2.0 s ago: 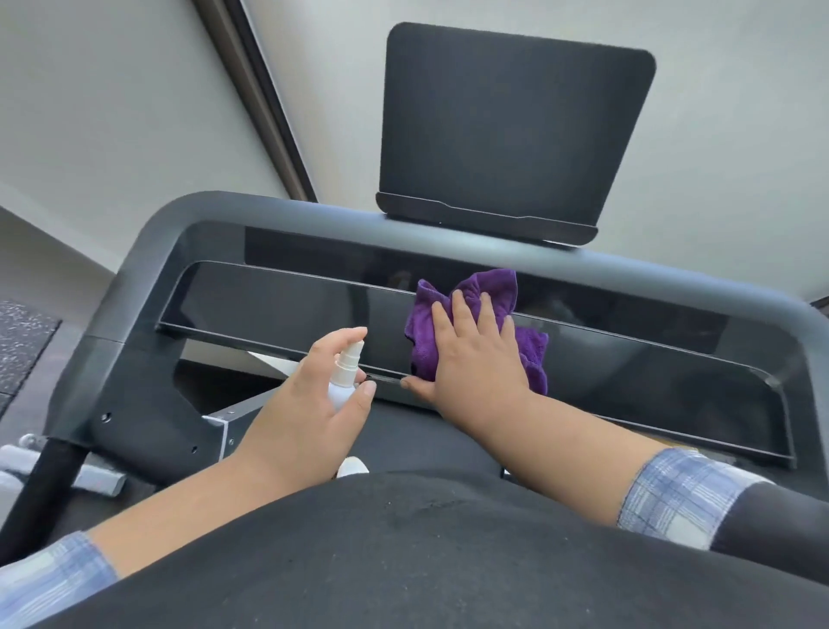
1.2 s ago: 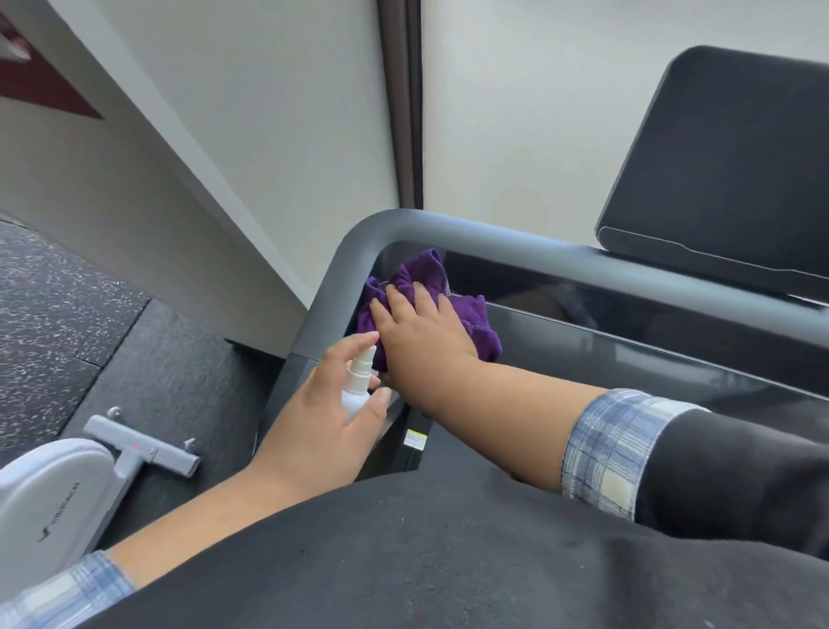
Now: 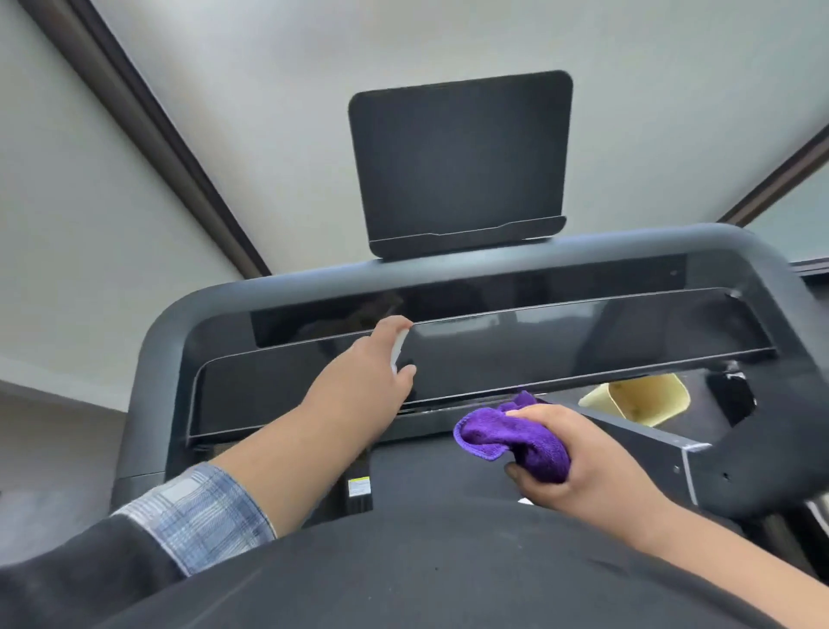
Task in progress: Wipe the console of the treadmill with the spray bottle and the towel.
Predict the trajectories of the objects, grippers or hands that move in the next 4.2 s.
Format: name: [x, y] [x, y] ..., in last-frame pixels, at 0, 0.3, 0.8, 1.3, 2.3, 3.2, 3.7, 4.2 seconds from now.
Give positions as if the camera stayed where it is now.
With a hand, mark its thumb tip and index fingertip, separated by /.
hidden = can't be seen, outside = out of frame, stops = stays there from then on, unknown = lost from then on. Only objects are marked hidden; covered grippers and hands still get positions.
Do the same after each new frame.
small white spray bottle: [398, 355] [512, 333] [570, 334] [635, 334] [587, 428] [401, 451] [229, 523] [234, 515]
purple towel: [516, 437] [624, 448] [780, 438] [777, 293] [648, 315] [524, 331] [309, 356] [311, 373]
left hand: [408, 359]/[405, 319] [512, 342]/[510, 312] [674, 322]/[675, 291] [637, 345]/[639, 296] [591, 431]/[604, 381] [421, 455]/[422, 393] [259, 519]/[246, 455] [257, 512]/[248, 448]
right hand: [509, 475]/[494, 420] [614, 482]/[607, 435] [767, 467]/[762, 416] [754, 328]/[769, 277] [618, 356]/[610, 305] [480, 369]/[497, 315] [253, 411]/[278, 338] [271, 439]/[293, 350]

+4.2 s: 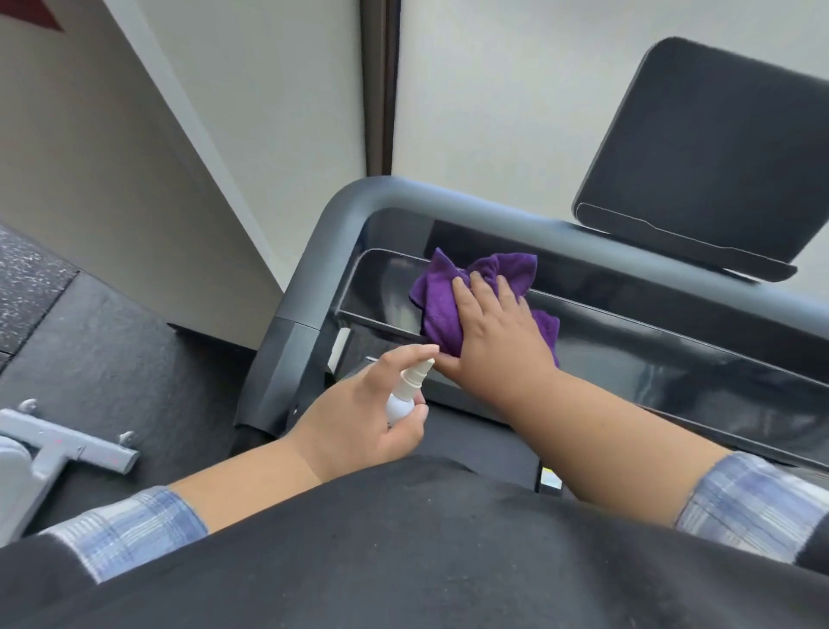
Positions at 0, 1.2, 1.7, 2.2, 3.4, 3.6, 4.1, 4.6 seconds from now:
small white spray bottle: [402, 402] [660, 439] [796, 495] [823, 504] [684, 499] [605, 479] [404, 438] [363, 417]
purple towel: [479, 305] [667, 353] outside [822, 412] [754, 384] [688, 361] [495, 304] [409, 305]
left hand: [421, 410]/[436, 347] [665, 453]/[715, 406] [791, 506]/outside [795, 508]/outside [701, 505]/[709, 435] [619, 483]/[636, 417] [422, 438]/[428, 380] [389, 425]/[386, 351]
right hand: [424, 348]/[461, 275] [619, 374]/[642, 319] outside [776, 429]/[788, 376] [700, 392]/[728, 346] [632, 371]/[663, 325] [420, 329]/[473, 269] [387, 354]/[366, 305]

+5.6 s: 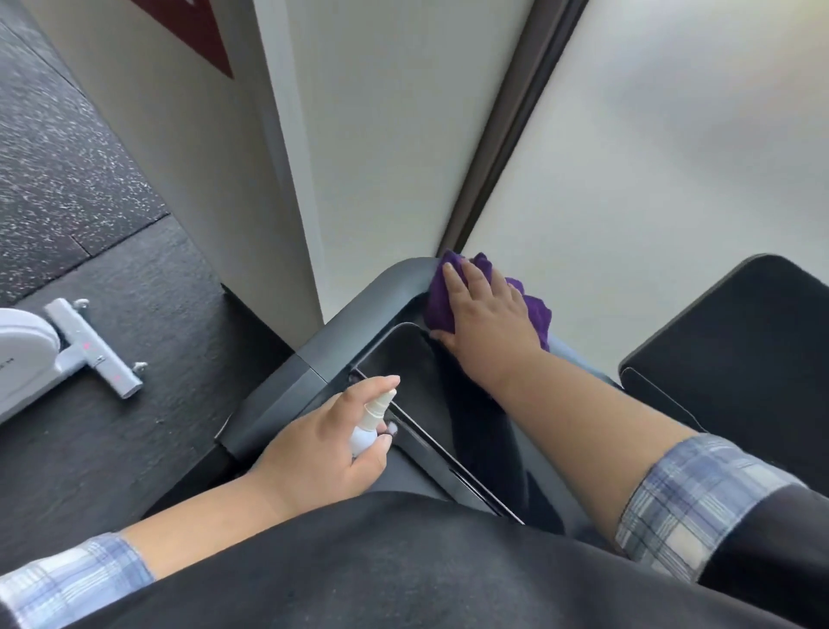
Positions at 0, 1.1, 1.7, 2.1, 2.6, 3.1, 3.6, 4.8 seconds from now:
small white spray bottle: [364, 433] [313, 476] [279, 434] [135, 445] [180, 451] [183, 453] [255, 403] [445, 275]
purple towel: [482, 296] [291, 370] [441, 286] [321, 355] [347, 333] [444, 289] [431, 390] [464, 396]
left hand: [386, 444]/[395, 378] [328, 472]/[336, 415] [309, 432]/[303, 377] [173, 431]/[144, 377] [209, 448]/[199, 386] [212, 447]/[206, 388] [264, 407]/[283, 356] [433, 287]/[456, 255]
right hand: [429, 327]/[450, 259] [264, 448]/[219, 419] [427, 303]/[439, 249] [291, 431]/[272, 362] [330, 395]/[314, 320] [404, 316]/[415, 268] [413, 416]/[423, 369] [430, 445]/[440, 406]

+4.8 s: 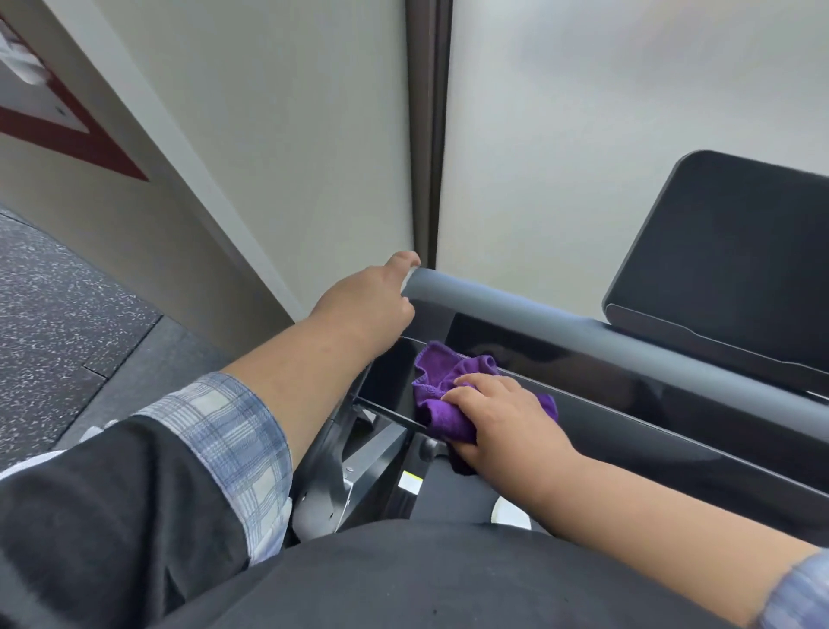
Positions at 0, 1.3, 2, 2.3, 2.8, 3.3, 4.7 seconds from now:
small white spray bottle: [405, 281] [223, 523] [198, 560] [229, 561] [305, 510] [332, 497] [317, 544]
purple towel: [464, 386] [306, 414] [356, 338] [298, 432] [374, 322] [425, 303] [435, 307]
left hand: [398, 296]/[410, 260] [246, 499]/[201, 469] [222, 529]/[178, 499] [250, 535]/[211, 494] [328, 493]/[300, 450] [355, 483]/[337, 434] [349, 539]/[341, 471]
right hand: [447, 444]/[445, 404] [299, 504]/[252, 446] [357, 396]/[314, 338] [281, 539]/[258, 504] [375, 364]/[342, 301] [410, 333]/[400, 267] [402, 299]/[421, 269]

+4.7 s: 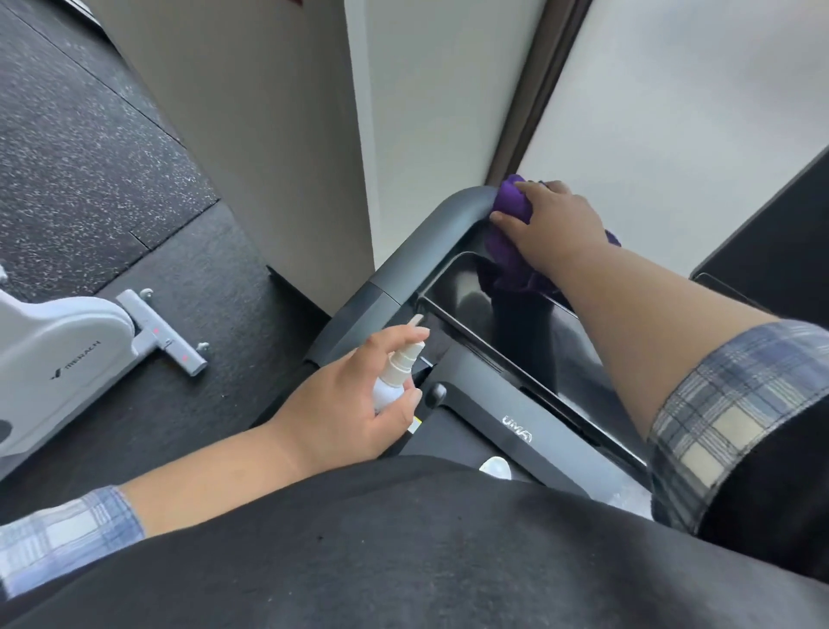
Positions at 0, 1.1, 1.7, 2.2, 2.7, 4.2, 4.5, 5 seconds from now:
small white spray bottle: [390, 386] [440, 390] [730, 498] outside hidden outside outside outside
purple towel: [521, 233] [525, 333] [800, 582] outside outside outside outside outside
left hand: [418, 392]/[427, 330] [470, 408]/[500, 349] [740, 522]/outside outside outside outside outside outside
right hand: [494, 213]/[517, 194] [528, 307]/[534, 291] outside outside outside outside outside outside

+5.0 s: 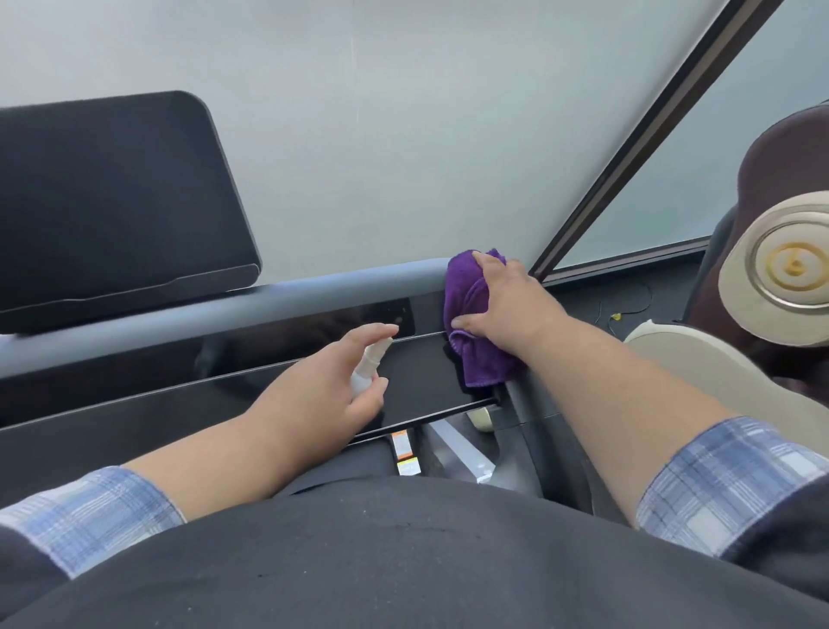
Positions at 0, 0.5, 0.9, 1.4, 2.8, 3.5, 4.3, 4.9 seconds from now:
small white spray bottle: [364, 377] [352, 385] [298, 397] [315, 380] [407, 373] [403, 404] [412, 414] [413, 414]
purple towel: [479, 318] [475, 312] [367, 308] [375, 305] [500, 375] [489, 348] [476, 323] [526, 440]
left hand: [381, 378]/[396, 328] [372, 383]/[386, 332] [321, 396]/[336, 339] [339, 383]/[355, 326] [426, 378]/[447, 328] [423, 408]/[445, 358] [432, 418]/[454, 368] [434, 419]/[455, 371]
right hand: [452, 322]/[480, 252] [447, 312]/[477, 249] [343, 305]/[331, 257] [361, 309]/[348, 259] [485, 370]/[532, 320] [475, 347]/[520, 291] [459, 308]/[503, 275] [503, 424]/[557, 370]

